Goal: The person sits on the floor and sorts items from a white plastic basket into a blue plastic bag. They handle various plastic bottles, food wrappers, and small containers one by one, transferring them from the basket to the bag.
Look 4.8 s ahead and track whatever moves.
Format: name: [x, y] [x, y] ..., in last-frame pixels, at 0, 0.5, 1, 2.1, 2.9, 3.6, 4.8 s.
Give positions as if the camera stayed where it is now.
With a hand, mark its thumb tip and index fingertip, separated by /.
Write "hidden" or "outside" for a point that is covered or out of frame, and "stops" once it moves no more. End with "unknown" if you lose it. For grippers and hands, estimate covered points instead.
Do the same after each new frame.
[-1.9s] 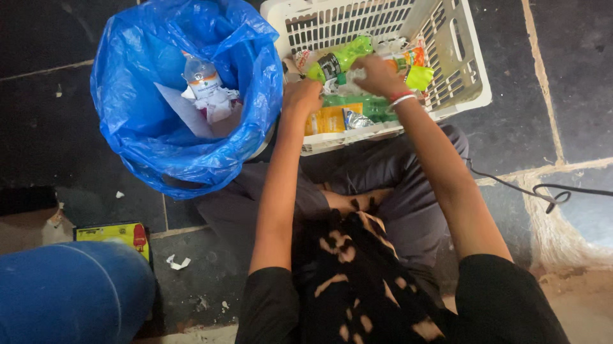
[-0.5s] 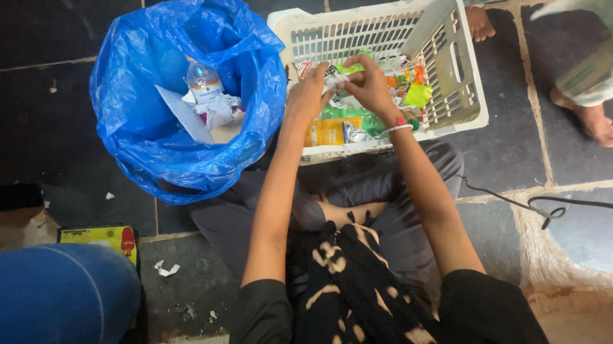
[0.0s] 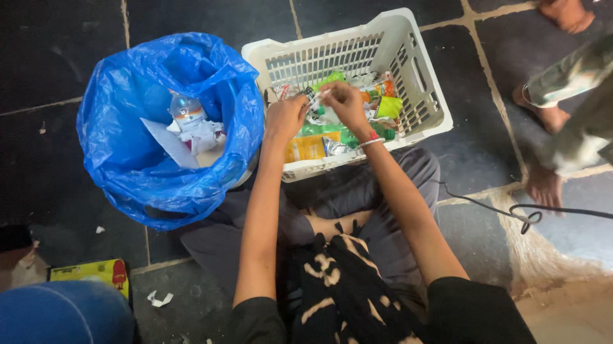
crumpled white paper scrap: [317, 98] [312, 99] [314, 98] [161, 105] [183, 124] stops
left hand: [306, 108]/[304, 105] [310, 104]/[307, 97] [309, 105]/[307, 101] [212, 111]/[161, 101] [271, 92]/[264, 80] [300, 118]/[298, 120] [304, 111]/[297, 102]
right hand: [324, 98]/[321, 90] [323, 96]/[318, 92] [320, 101]/[322, 85] [321, 102]/[321, 96] [323, 102]/[322, 96] [324, 108]/[322, 103] [320, 102]/[315, 96]

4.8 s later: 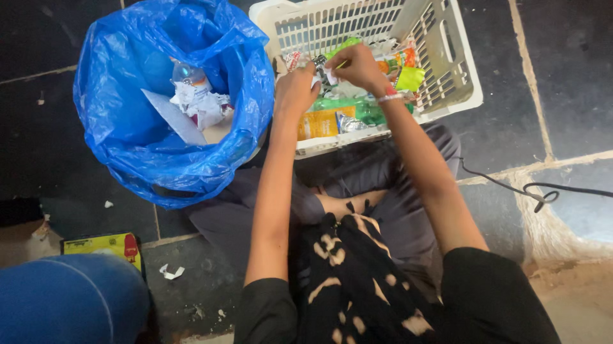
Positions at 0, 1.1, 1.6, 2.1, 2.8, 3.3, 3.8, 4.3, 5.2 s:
small white paper scrap: [327, 75] [334, 86] [329, 84] [332, 84] [324, 63] [192, 74] [190, 83] [188, 92] [188, 92]
left hand: [319, 83]/[311, 72] [329, 85]/[326, 81] [330, 87]/[325, 83] [333, 82]/[325, 82] [319, 68]/[319, 62] [188, 87]/[181, 74] [205, 83]/[193, 66] [310, 81]/[310, 75] [313, 91]/[312, 90]
right hand: [335, 73]/[331, 65] [339, 86]/[339, 75] [331, 95]/[337, 86] [331, 90]/[341, 89] [336, 86]/[338, 83] [334, 88]/[336, 85] [335, 89]/[337, 86] [329, 76]/[327, 71] [360, 78]/[355, 64]

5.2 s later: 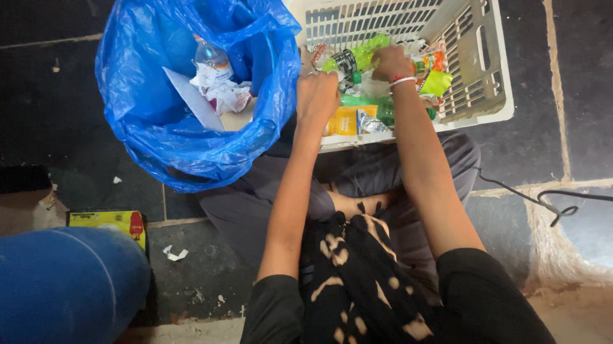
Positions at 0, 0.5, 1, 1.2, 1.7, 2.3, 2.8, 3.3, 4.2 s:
large green plastic bottle: [374, 106] [394, 108] [362, 101] [361, 80] [369, 71] [394, 47] [397, 44] [362, 31] [214, 97]
left hand: [333, 87]/[331, 86] [333, 90]/[330, 87] [335, 82]/[332, 79] [336, 81]/[332, 74] [335, 102]/[341, 72] [344, 92]/[337, 42] [355, 79]/[334, 34] [347, 68]/[317, 31] [286, 55]/[257, 31]
right hand: [378, 77]/[375, 63] [345, 114]/[333, 97] [350, 111]/[332, 70] [348, 95]/[346, 43] [351, 90]/[364, 37] [409, 31]/[451, 13] [468, 38]/[451, 21] [460, 27]/[438, 19] [452, 25]/[435, 18]

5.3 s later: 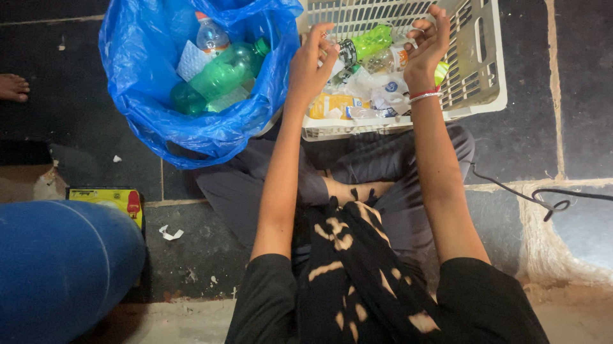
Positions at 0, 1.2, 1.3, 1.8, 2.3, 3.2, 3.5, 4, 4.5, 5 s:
thin translucent white wrapper: [362, 84] [357, 81] [357, 74] [353, 68] [356, 60] [356, 68] [354, 68] [366, 45] [262, 41] [191, 66]
left hand: [338, 48]/[331, 27] [340, 79]/[338, 75] [341, 79]/[337, 75] [353, 73]/[338, 47] [346, 62]/[338, 59] [354, 75]/[347, 65] [341, 72]/[347, 62] [340, 98]/[335, 84] [339, 87]/[335, 72] [344, 79]/[340, 58]
right hand: [444, 16]/[432, 10] [370, 79]/[368, 73] [370, 66]/[367, 62] [360, 62]/[362, 54] [362, 56]/[367, 57] [356, 73]/[361, 68] [352, 74]/[357, 61] [374, 47]/[377, 45] [274, 56]/[277, 25] [282, 49]/[276, 37]

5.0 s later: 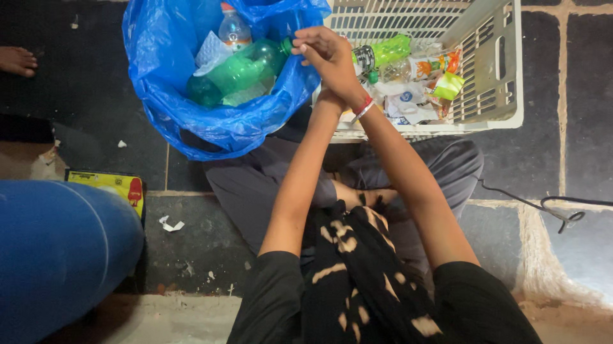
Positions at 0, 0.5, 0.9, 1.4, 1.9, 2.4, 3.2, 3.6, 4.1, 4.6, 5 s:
crumpled white paper strip: hidden hidden hidden hidden [363, 66] [370, 77] [370, 82] [367, 86] [372, 77] [372, 77] [349, 47]
left hand: [356, 84]/[353, 62] [350, 103]/[346, 95] [351, 105]/[346, 99] [349, 101]/[345, 93] [358, 90]/[358, 71] [365, 89]/[354, 83] [360, 85]/[364, 83] [358, 87]/[363, 85] [357, 77]/[369, 66] [362, 78]/[372, 69] [337, 56]/[346, 44]
right hand: [303, 48]/[299, 36] [402, 28]/[400, 24] [393, 77]/[390, 77] [382, 88]/[380, 79] [356, 93]/[361, 73] [373, 88]/[379, 69] [365, 90]/[368, 88] [366, 89]/[368, 89] [373, 88]/[376, 86] [374, 88]/[392, 71] [374, 90]/[383, 75]

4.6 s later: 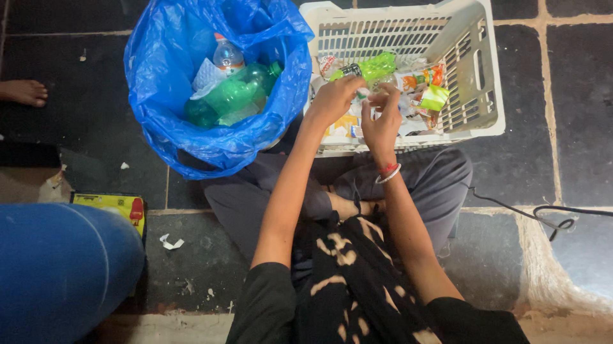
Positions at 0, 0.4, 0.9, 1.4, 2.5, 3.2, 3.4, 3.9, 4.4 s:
crumpled white paper strip: [363, 92] [338, 65] [228, 53] [249, 65] hidden hidden hidden hidden hidden
folded white paper piece: [333, 89] [333, 89] [333, 89] [333, 89] hidden hidden hidden [362, 84] [355, 78]
left hand: [353, 93]/[362, 85] [327, 74]/[335, 62] [229, 82]/[211, 33] [227, 68]/[202, 34] [334, 99]/[338, 94] [335, 99]/[337, 94] [338, 96]/[339, 92] [342, 100]/[340, 92] [355, 92]/[333, 53]
right hand: [365, 102]/[381, 86] [365, 104]/[372, 90] [368, 109]/[369, 91] [368, 112]/[369, 91] [375, 73]/[375, 67] [333, 92]/[335, 86] [332, 91]/[334, 89] [379, 96]/[383, 95] [374, 97]/[376, 92]

